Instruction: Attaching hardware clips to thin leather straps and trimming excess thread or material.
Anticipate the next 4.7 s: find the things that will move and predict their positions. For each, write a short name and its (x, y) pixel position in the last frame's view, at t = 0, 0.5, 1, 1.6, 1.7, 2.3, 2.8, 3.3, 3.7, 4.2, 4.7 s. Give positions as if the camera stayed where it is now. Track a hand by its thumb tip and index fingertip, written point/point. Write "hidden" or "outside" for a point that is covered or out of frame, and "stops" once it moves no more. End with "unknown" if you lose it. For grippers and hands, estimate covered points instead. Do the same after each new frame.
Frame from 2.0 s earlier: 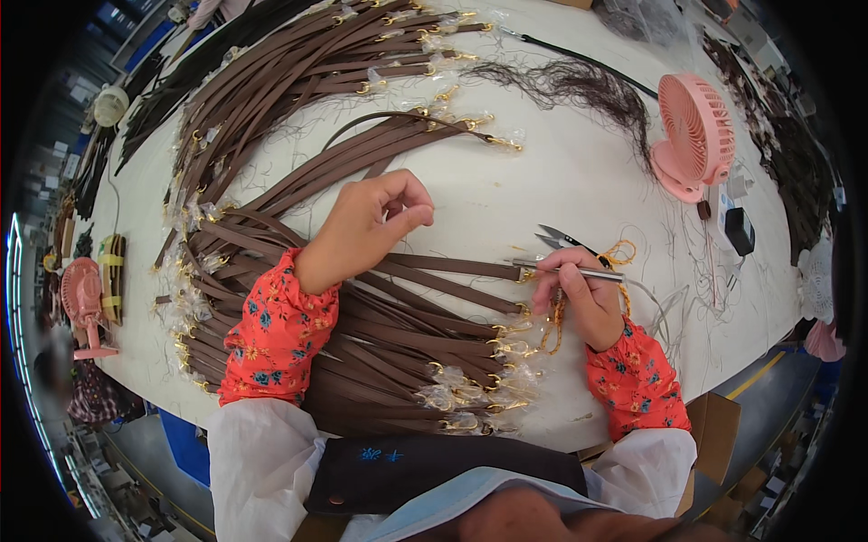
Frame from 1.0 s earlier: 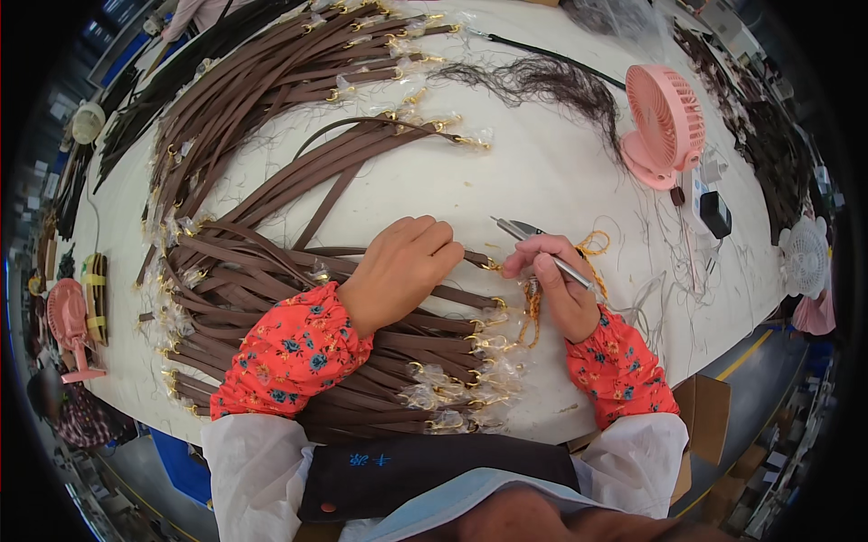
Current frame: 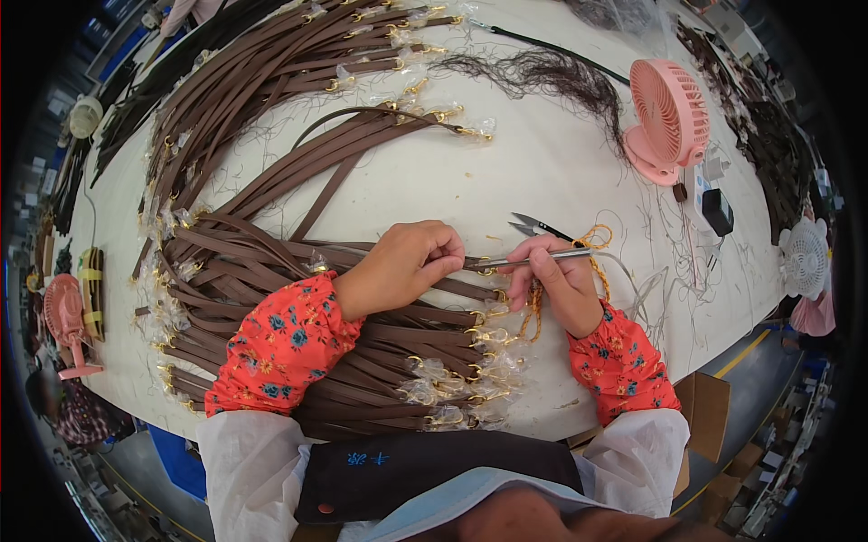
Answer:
silver corded thread-burning pen: (540, 259) (541, 260) (540, 259) (539, 258) (539, 257) (538, 257) (539, 257) (517, 281) (537, 259) (519, 256) (526, 240)
brown leather strap with gold clips: (361, 248) (362, 249) (363, 247) (362, 248) (361, 247) (363, 246) (363, 246) (380, 293) (380, 293) hidden hidden
brown leather strap with gold clips: hidden hidden hidden hidden hidden hidden hidden hidden (304, 205) (335, 244) (343, 247)
brown leather strap with gold clips: (332, 115) (332, 115) (332, 115) (332, 115) (332, 115) (332, 115) (332, 115) (332, 115) (332, 115) (332, 115) (344, 166)
left hand: (456, 265)/(452, 260) (458, 271)/(452, 269) (458, 274)/(453, 272) (458, 262)/(456, 251) (455, 256)/(456, 250) (453, 273)/(451, 270) (454, 271)/(453, 266) (429, 268)/(440, 251) (388, 195)/(395, 179) (431, 269)/(438, 255) (436, 275)/(449, 264)

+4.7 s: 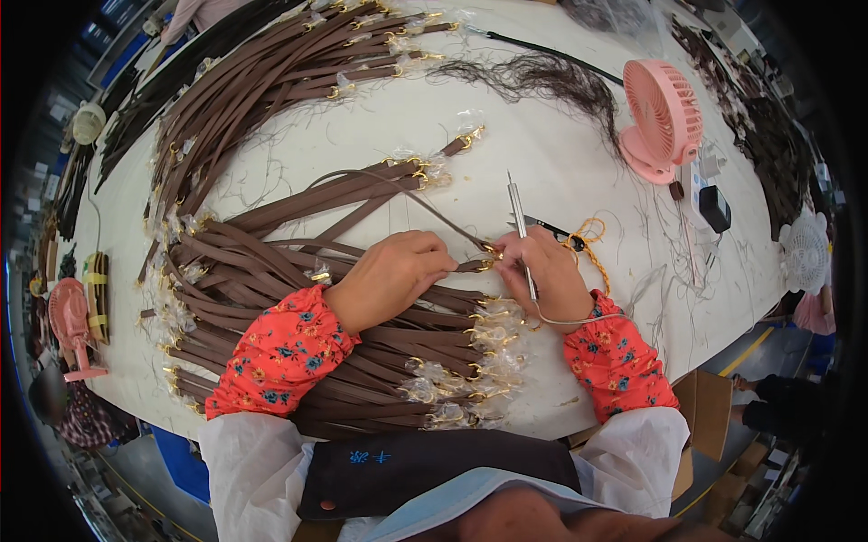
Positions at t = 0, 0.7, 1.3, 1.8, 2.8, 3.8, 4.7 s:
silver corded thread-burning pen: (523, 241) (530, 252) (538, 257) (534, 264) (531, 265) (535, 259) (534, 258)
brown leather strap with gold clips: (346, 171) (362, 162) stops
left hand: (436, 276)/(449, 265) (449, 280)/(449, 265) (452, 278)/(451, 262) (447, 275)/(442, 268) (448, 264)/(445, 260) (459, 263)/(454, 258) unknown
right hand: (507, 271)/(509, 258) (517, 276)/(506, 241) (540, 250)/(517, 257) (531, 258)/(509, 268) (527, 259)/(504, 268) (535, 251)/(518, 264) (531, 252)/(512, 264)

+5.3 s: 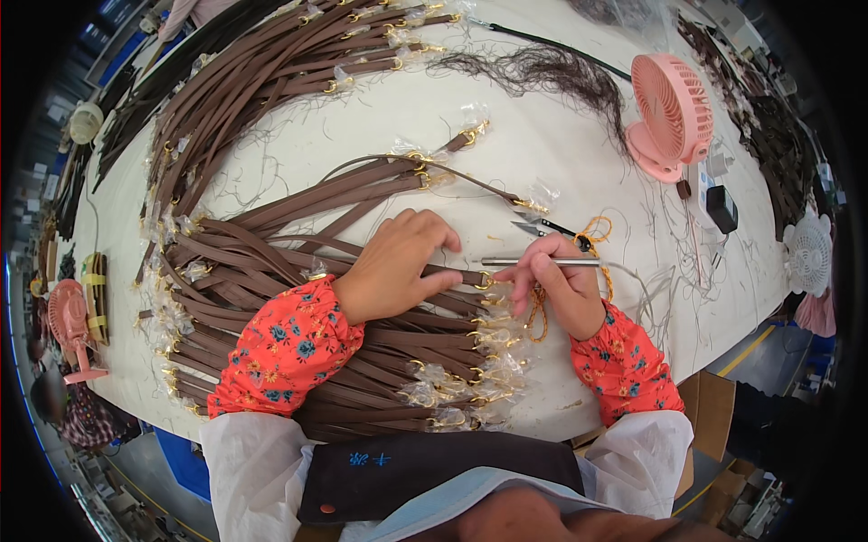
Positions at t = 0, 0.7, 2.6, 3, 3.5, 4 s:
left hand: (446, 250)/(442, 235) (448, 254)/(458, 243) (456, 256)/(453, 246) (457, 257)/(458, 250) (455, 269)/(450, 263) (451, 267)/(447, 261)
right hand: (539, 257)/(523, 266) (527, 269)/(511, 250) (525, 256)/(503, 263) (528, 255)/(505, 258) unknown

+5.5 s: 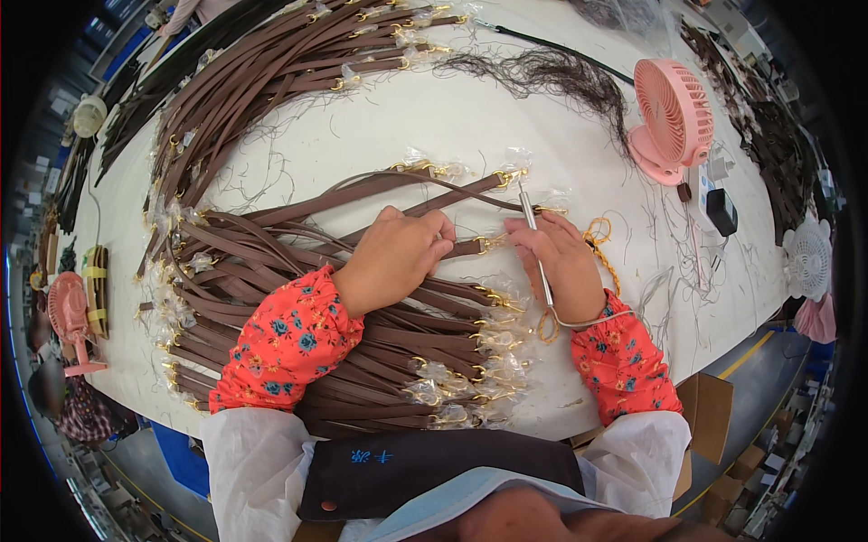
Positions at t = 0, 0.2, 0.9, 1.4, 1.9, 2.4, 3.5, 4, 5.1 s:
silver corded thread-burning pen: (537, 249) (527, 262) (528, 269) (531, 267) (540, 267) (547, 262) (538, 273) (537, 274) (541, 269)
left hand: (446, 247)/(439, 249) (450, 258)/(443, 260) (452, 250)/(452, 242) (450, 277)/(454, 251) (456, 268)/(451, 261) (448, 269)/(452, 258) (451, 265)/(447, 256) (457, 262)/(447, 247) (456, 254)/(463, 244)
right hand: (524, 249)/(517, 233) (514, 265)/(507, 251) (506, 275)/(505, 261) (512, 269)/(506, 253) (517, 266)/(509, 245) (532, 261)/(507, 254) (514, 276)/(494, 270) (513, 276)/(493, 270) (519, 270)/(497, 263)

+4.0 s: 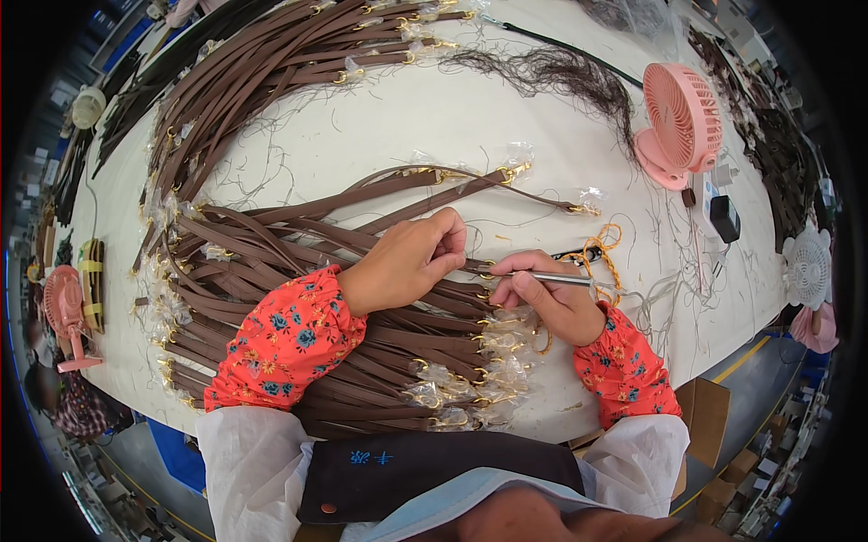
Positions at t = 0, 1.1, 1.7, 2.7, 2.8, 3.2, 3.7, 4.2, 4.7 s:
silver corded thread-burning pen: (541, 276) (546, 271) (540, 274) (551, 261) (552, 259) (554, 254) (546, 268) (545, 267) (553, 258)
left hand: (460, 262)/(451, 246) (459, 253)/(466, 243) (459, 254)/(456, 247) (450, 267)/(452, 243) (456, 268)/(461, 237) (466, 261)/(467, 254) (466, 247)/(458, 243) (467, 247)/(459, 244) (471, 253)/(469, 244)
right hand: (517, 278)/(496, 271) (523, 271)/(501, 264) (516, 277)/(497, 265) (537, 260)/(519, 251) (540, 259)/(521, 249) (543, 250)/(522, 242) (528, 268)/(506, 264) (527, 268)/(505, 263) (547, 253)/(521, 250)

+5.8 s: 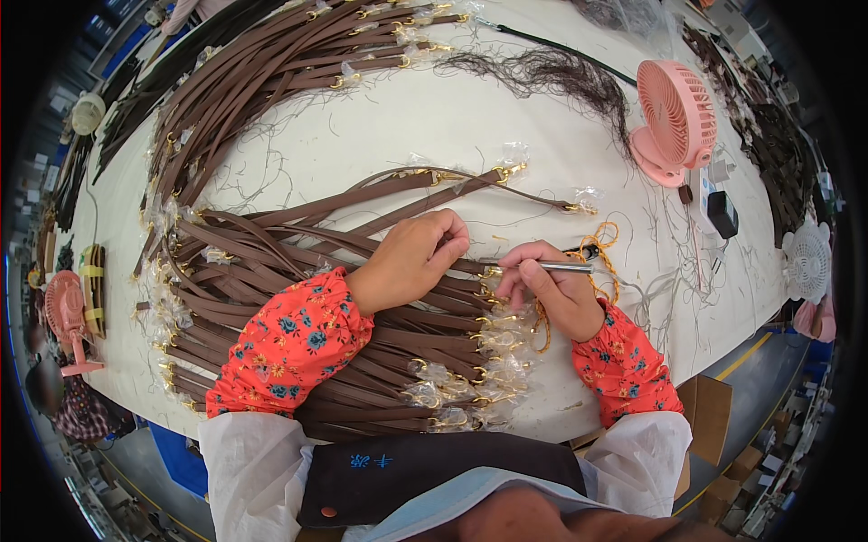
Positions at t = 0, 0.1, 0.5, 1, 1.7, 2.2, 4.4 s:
silver corded thread-burning pen: (544, 266) (544, 266) (542, 267) (553, 267) (552, 240) (531, 253) (538, 267)
brown leather strap with gold clips: (355, 241) (355, 241) (356, 241) (393, 329) hidden hidden hidden
brown leather strap with gold clips: (372, 228) (372, 228) (372, 228) (372, 228) (444, 229) (417, 259) (468, 254)
left hand: (464, 244)/(457, 241) (464, 244)/(457, 241) (463, 241)/(456, 238) (453, 326)/(450, 323) (430, 239)/(435, 220) (413, 264)/(420, 238) (450, 262)/(445, 250)
right hand: (528, 264)/(503, 264) (527, 266)/(503, 264) (524, 267)/(501, 265) (527, 263)/(519, 255) (529, 243)/(532, 229) (514, 267)/(514, 254) (517, 271)/(496, 264)

